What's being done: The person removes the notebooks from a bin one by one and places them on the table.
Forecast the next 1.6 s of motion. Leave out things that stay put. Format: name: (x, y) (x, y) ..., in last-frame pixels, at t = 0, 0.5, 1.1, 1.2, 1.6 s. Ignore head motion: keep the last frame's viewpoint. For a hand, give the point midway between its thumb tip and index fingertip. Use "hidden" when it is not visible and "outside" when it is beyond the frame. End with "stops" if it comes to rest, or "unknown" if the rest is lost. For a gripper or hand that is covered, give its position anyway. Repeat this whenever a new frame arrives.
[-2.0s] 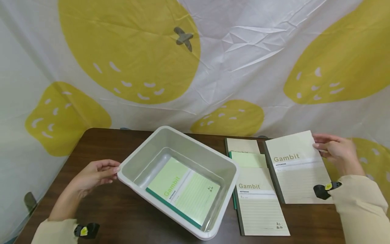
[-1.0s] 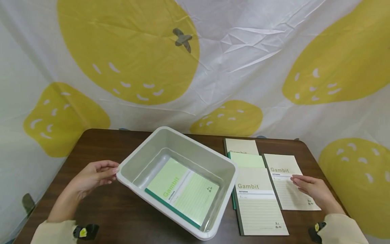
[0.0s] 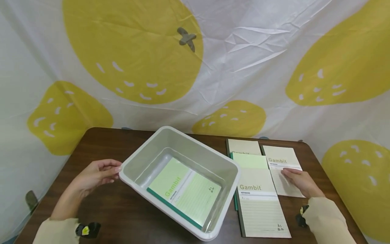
right hand: (280, 168) (279, 164) (274, 148) (270, 143) (249, 121)

